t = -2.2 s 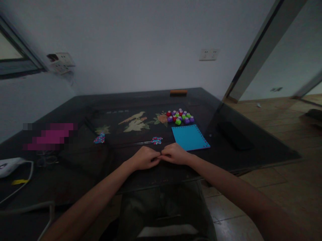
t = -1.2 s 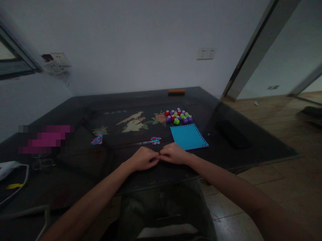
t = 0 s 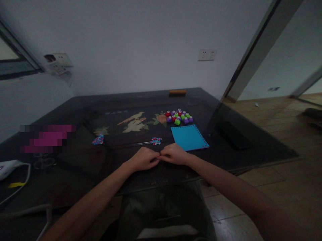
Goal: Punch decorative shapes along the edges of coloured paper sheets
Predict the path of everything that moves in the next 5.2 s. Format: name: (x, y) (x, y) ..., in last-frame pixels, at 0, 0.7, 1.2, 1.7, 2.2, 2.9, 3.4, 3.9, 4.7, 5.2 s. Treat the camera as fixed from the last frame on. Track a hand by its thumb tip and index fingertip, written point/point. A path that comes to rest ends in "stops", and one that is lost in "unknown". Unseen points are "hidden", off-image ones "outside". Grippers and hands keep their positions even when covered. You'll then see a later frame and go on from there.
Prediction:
blue paper sheet with decorated edges: (189, 137) (189, 137) (189, 137) (189, 137) (189, 137) (190, 136) (191, 135) (177, 141) (160, 151) (158, 153)
left hand: (158, 160)/(156, 162) (159, 159)/(156, 162) (184, 155)/(189, 148) (190, 160)/(194, 148) unknown
right hand: (159, 159)/(165, 160) (161, 158)/(169, 159) (195, 118)/(196, 120) (191, 122)/(193, 123) (187, 123)/(191, 126) (191, 123)/(192, 122) (195, 133)/(196, 133) (185, 138)/(183, 137) (170, 147)/(171, 143) (169, 148)/(172, 143)

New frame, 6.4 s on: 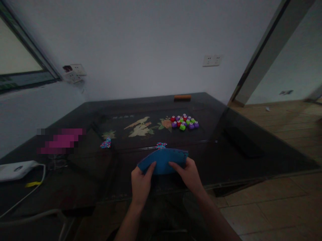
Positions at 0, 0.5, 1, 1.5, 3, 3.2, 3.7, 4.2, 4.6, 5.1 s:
blue paper sheet with decorated edges: (163, 162) (155, 157) (149, 153) (132, 148) (137, 152) (135, 154) stops
left hand: (154, 162)/(153, 165) (147, 157)/(143, 153) (138, 153)/(136, 148) (127, 144)/(126, 144) (137, 149)/(140, 141) (140, 151)/(142, 141) (140, 153)/(142, 143) (141, 147)/(142, 141) (164, 125)/(166, 125) (186, 124)/(183, 117)
right hand: (169, 162)/(170, 158) (172, 164)/(174, 168) (164, 165)/(165, 166) (157, 172)/(153, 166) (145, 173)/(142, 165) (146, 172)/(141, 165) (146, 175)/(142, 167) (147, 178)/(141, 165) (191, 118)/(185, 117) (185, 117)/(183, 114)

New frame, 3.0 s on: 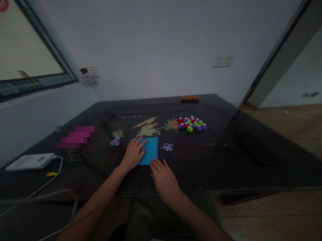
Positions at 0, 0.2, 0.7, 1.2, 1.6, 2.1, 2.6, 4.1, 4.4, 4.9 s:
bunch of small colourful craft punches: (192, 125) (192, 125) (192, 125) (192, 125) (192, 125) (190, 122) (182, 123) (147, 128) stops
left hand: (144, 148)/(147, 141) (147, 151)/(149, 141) (147, 152)/(149, 143) (148, 147)/(149, 141) (171, 126)/(173, 126) (193, 125)/(191, 118) (184, 125)/(183, 120) (150, 129)/(145, 126) (150, 128)/(146, 122) (174, 175)/(169, 176)
right hand: (152, 172)/(148, 165) (152, 172)/(148, 164) (152, 175)/(148, 166) (153, 178)/(148, 165) (199, 120)/(193, 119) (193, 119)/(191, 115) (185, 120)/(184, 118) (149, 124)/(149, 124) (149, 123)/(147, 122) (167, 154)/(170, 157)

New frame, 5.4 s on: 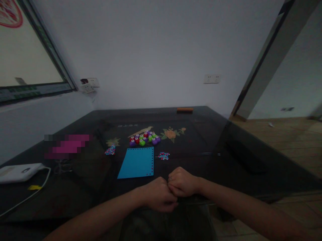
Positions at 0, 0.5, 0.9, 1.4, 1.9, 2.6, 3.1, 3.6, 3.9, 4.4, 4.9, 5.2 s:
right hand: (169, 188)/(175, 192) (169, 187)/(175, 190) (169, 186)/(175, 191) (168, 185)/(175, 189) (168, 185)/(175, 189) (167, 184)/(175, 189) (167, 183)/(174, 188) (167, 184)/(174, 188) (167, 183)/(173, 187) stops

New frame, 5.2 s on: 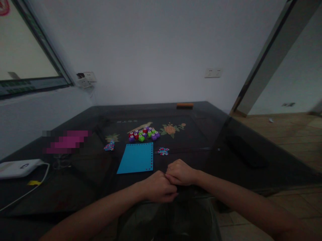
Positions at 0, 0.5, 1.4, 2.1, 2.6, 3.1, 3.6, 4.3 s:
left hand: (175, 195)/(167, 195) (172, 187)/(164, 190) (133, 145)/(136, 143) (135, 154)/(137, 143) (136, 153)/(138, 142) (136, 153)/(137, 142) (135, 151)/(135, 144) (131, 144)/(127, 144)
right hand: (166, 178)/(172, 180) (167, 174)/(173, 177) (152, 141)/(152, 140) (147, 152)/(150, 143) (148, 151)/(151, 142) (148, 151)/(151, 142) (148, 151)/(151, 142) (149, 148)/(152, 143)

